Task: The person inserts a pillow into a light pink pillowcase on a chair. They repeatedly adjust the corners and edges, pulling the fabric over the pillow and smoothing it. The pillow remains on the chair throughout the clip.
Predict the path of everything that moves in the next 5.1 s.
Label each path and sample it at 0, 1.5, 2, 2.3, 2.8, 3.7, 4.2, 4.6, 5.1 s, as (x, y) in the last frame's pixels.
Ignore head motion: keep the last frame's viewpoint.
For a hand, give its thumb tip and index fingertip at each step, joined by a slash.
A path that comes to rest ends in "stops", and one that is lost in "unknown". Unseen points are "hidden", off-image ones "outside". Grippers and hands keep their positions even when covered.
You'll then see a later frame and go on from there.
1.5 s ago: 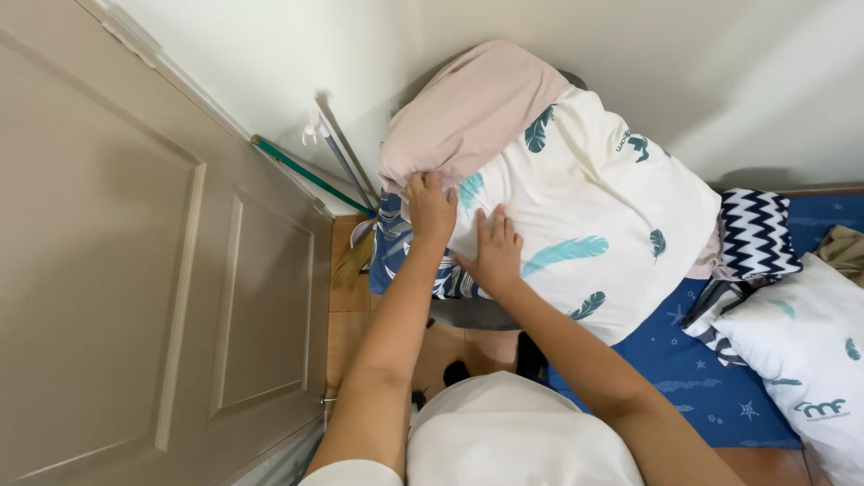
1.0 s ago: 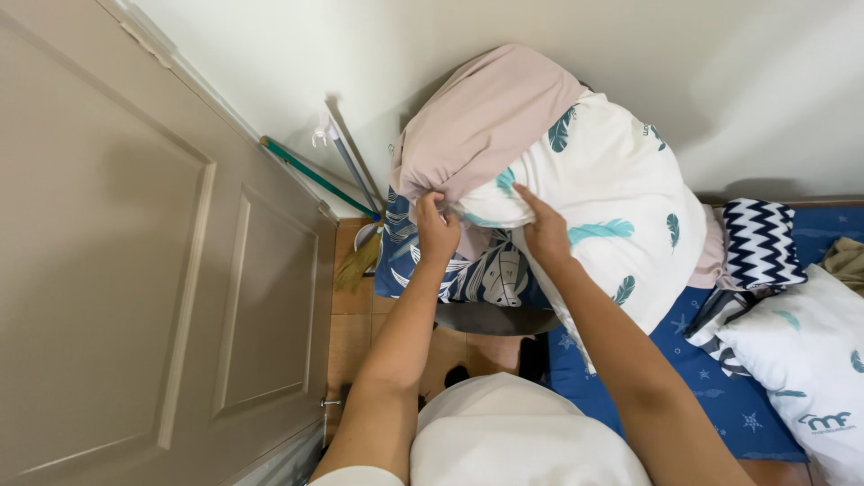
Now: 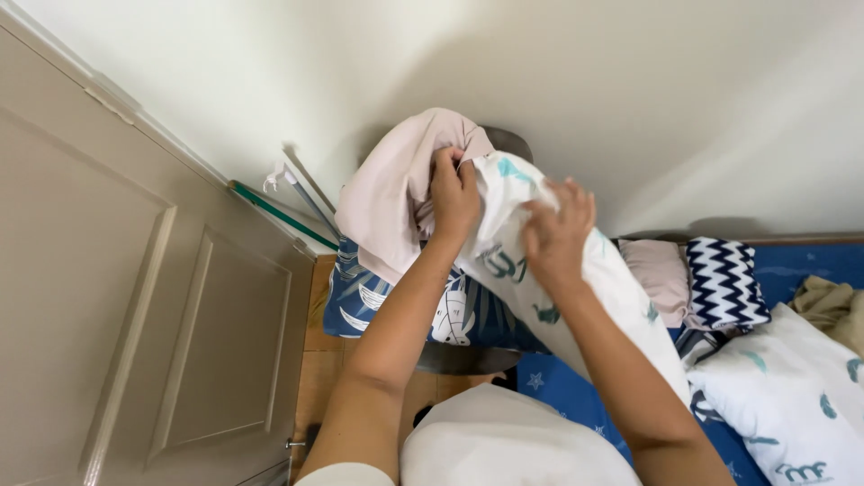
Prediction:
light pink pillowcase: (398, 182) (396, 162) (393, 181) (402, 159) (432, 167) (510, 171) (494, 178) (476, 174) (489, 172)
white pillow with teal feather print: (574, 263) (557, 252) (587, 233) (599, 226) (595, 273) (627, 282) (625, 300) (616, 286) (634, 281)
left hand: (468, 162)/(463, 157) (470, 183)/(465, 166) (496, 212)/(497, 197) (437, 214)/(423, 202) (488, 192)/(487, 189) (564, 228)/(565, 218) (576, 241)/(594, 226) (542, 257)/(537, 233) (465, 185)/(461, 149)
right hand: (529, 224)/(528, 201) (481, 252)/(499, 195) (491, 200)/(492, 176) (496, 183)/(497, 168) (570, 169)/(564, 162) (565, 252)/(609, 217) (540, 249)/(541, 236) (554, 232)/(548, 231) (574, 223)/(571, 215)

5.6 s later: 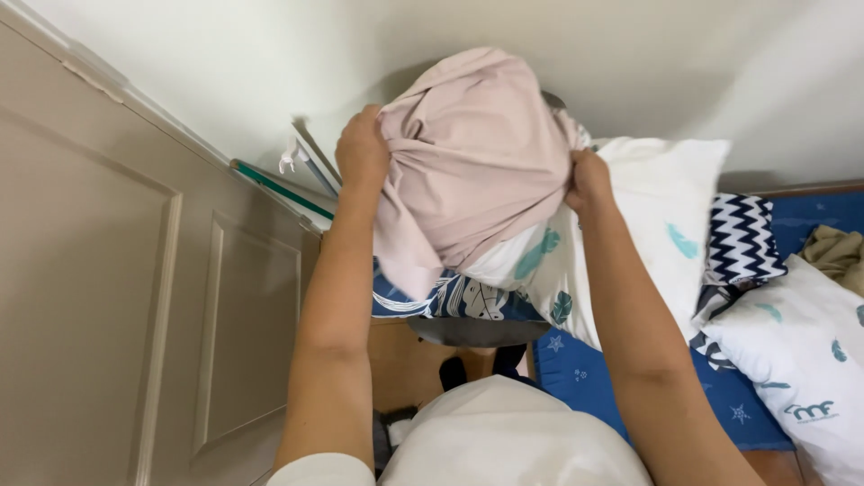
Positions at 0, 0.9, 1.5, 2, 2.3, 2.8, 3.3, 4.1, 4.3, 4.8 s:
light pink pillowcase: (470, 155) (438, 148) (399, 124) (339, 163) (343, 151) (352, 145) (397, 80) (427, 69) (417, 126) (385, 191)
white pillow with teal feather print: (628, 229) (584, 212) (545, 198) (561, 222) (558, 211) (555, 211) (547, 207) (564, 217) (596, 228) (596, 215)
left hand: (377, 119)/(378, 111) (475, 234)/(471, 220) (421, 183)/(416, 174) (420, 126)/(414, 112) (427, 125)/(424, 114) (471, 143)/(470, 136) (452, 154)/(464, 133) (431, 151)/(436, 148) (469, 164)/(479, 162) (488, 145)/(502, 143)
right hand: (573, 154)/(561, 148) (504, 271)/(512, 226) (549, 153)/(557, 146) (510, 174)/(511, 146) (464, 217)/(477, 153) (447, 181)/(434, 163) (469, 160)/(464, 134) (464, 176)/(482, 154) (480, 191)/(494, 167) (510, 186)/(513, 168)

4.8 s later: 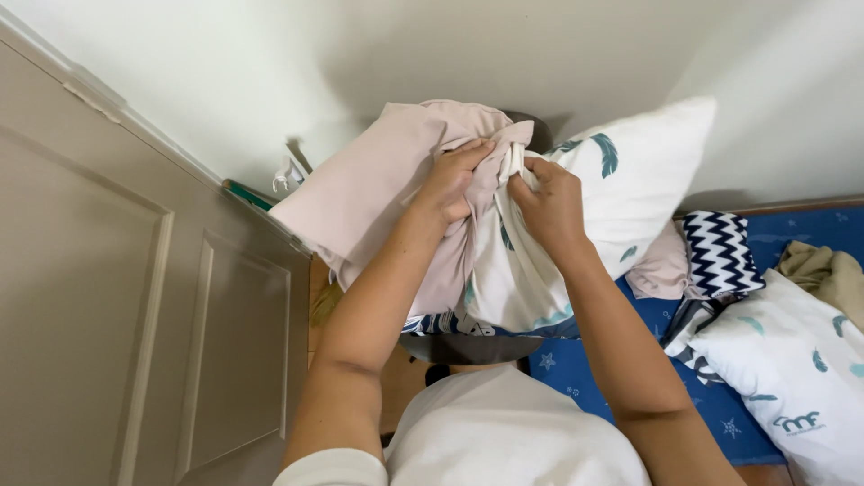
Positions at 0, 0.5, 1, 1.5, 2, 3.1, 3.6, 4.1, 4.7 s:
light pink pillowcase: (391, 186) (400, 174) (395, 167) (389, 183) (375, 177) (412, 173) (376, 176) (351, 248) (355, 224)
white pillow with teal feather print: (594, 203) (577, 185) (573, 183) (552, 215) (538, 215) (557, 188) (531, 170) (552, 239) (550, 235)
left hand: (490, 143)/(503, 141) (495, 162)/(482, 149) (481, 154)/(480, 133) (517, 163)/(532, 158) (486, 188)/(492, 162) (473, 253)/(471, 247) (452, 231)/(452, 230) (497, 197)/(502, 198) (459, 152)/(456, 155)
right hand: (513, 177)/(515, 161) (514, 179)/(528, 145) (525, 172)/(531, 144) (494, 188)/(486, 176) (499, 185)/(502, 165) (503, 275)/(511, 265) (489, 235)/(479, 218) (459, 234)/(455, 214) (448, 232)/(458, 225)

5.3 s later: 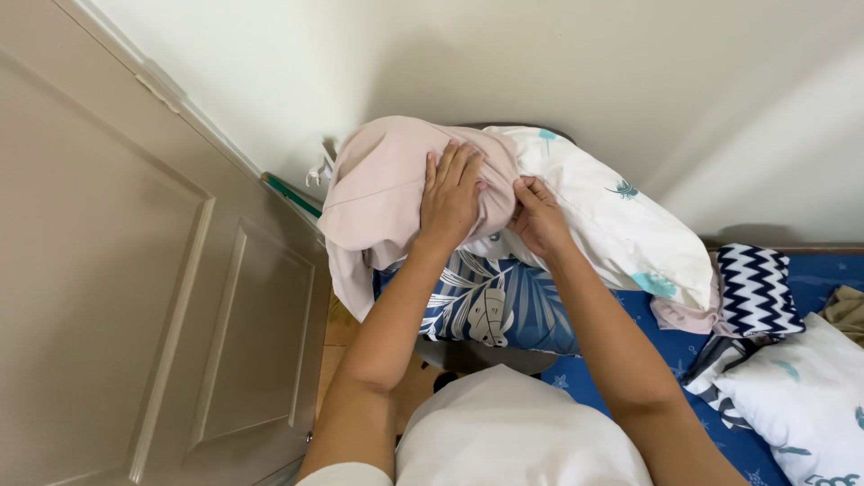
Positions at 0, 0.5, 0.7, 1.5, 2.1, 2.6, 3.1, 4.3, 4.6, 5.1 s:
light pink pillowcase: (398, 186) (403, 190) (411, 184) (462, 208) (449, 193) (443, 192) (457, 173) (463, 191) (479, 189) (460, 185)
white pillow with teal feather print: (601, 216) (614, 232) (602, 219) (658, 314) (618, 260) (600, 238) (614, 242) (603, 236) (623, 236) (615, 237)
left hand: (484, 184)/(480, 155) (488, 168)/(487, 164) (507, 174)/(507, 168) (570, 169)/(576, 170) (514, 239)/(507, 226) (514, 249)/(516, 223) (495, 246)/(495, 249) (483, 248)/(489, 231) (458, 224)/(451, 197) (518, 248)/(519, 214)
right hand: (521, 182)/(516, 183) (519, 231)/(551, 185) (520, 214)/(538, 198) (592, 215)/(611, 212) (562, 225)/(579, 203) (526, 250)/(532, 232) (531, 195)/(517, 193) (545, 228)/(530, 220) (578, 211)/(557, 203) (571, 202)/(548, 191)

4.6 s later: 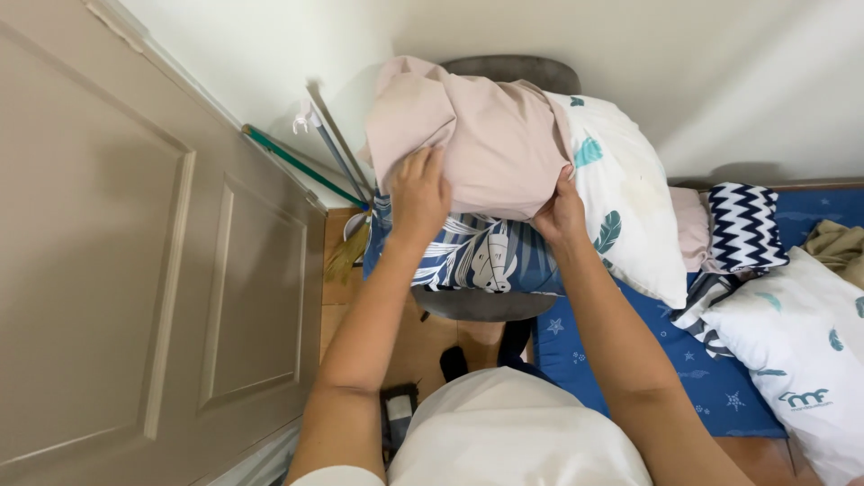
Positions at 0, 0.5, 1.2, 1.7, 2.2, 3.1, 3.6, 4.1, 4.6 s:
light pink pillowcase: (466, 139) (444, 136) (438, 134) (405, 134) (383, 162) (393, 198) (390, 235) (378, 250) (372, 210)
white pillow with teal feather print: (618, 189) (611, 191) (603, 193) (606, 192) (587, 200) (576, 218) (566, 229) (554, 255) (550, 230)
left hand: (443, 180)/(435, 149) (508, 205)/(510, 169) (504, 189)/(505, 177) (482, 161)/(486, 142) (513, 177)/(521, 160) (516, 192)/(505, 170) (492, 193)/(461, 169) (462, 180)/(453, 159) (470, 136)/(472, 134)
right hand: (572, 162)/(550, 153) (566, 153)/(541, 140) (500, 242)/(539, 188) (518, 170)/(519, 144) (460, 196)/(459, 174) (511, 198)/(524, 153) (508, 229)/(513, 203) (513, 202)/(528, 151) (528, 176)/(525, 171)

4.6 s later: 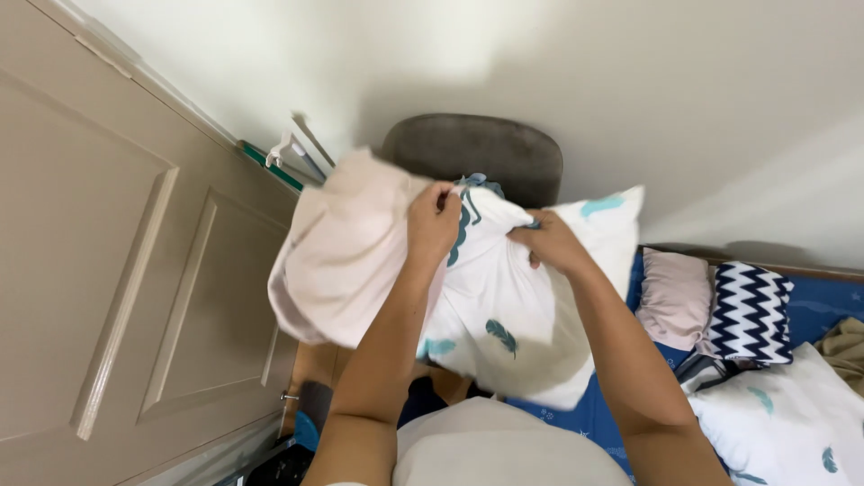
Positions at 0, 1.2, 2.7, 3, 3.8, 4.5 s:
light pink pillowcase: (354, 254) (363, 210) (391, 172) (394, 146) (370, 176) (375, 234)
white pillow with teal feather print: (527, 290) (565, 252) (555, 233) (550, 204) (540, 213) (533, 255)
left hand: (454, 195)/(457, 193) (482, 194)/(481, 193) (514, 197)/(518, 179) (465, 215)/(454, 197) (493, 208)/(495, 208) (454, 247)/(456, 226)
right hand: (509, 236)/(508, 230) (492, 242)/(500, 217) (491, 232)/(492, 217) (517, 187)/(535, 155) (508, 202)/(502, 185) (499, 233)/(493, 205)

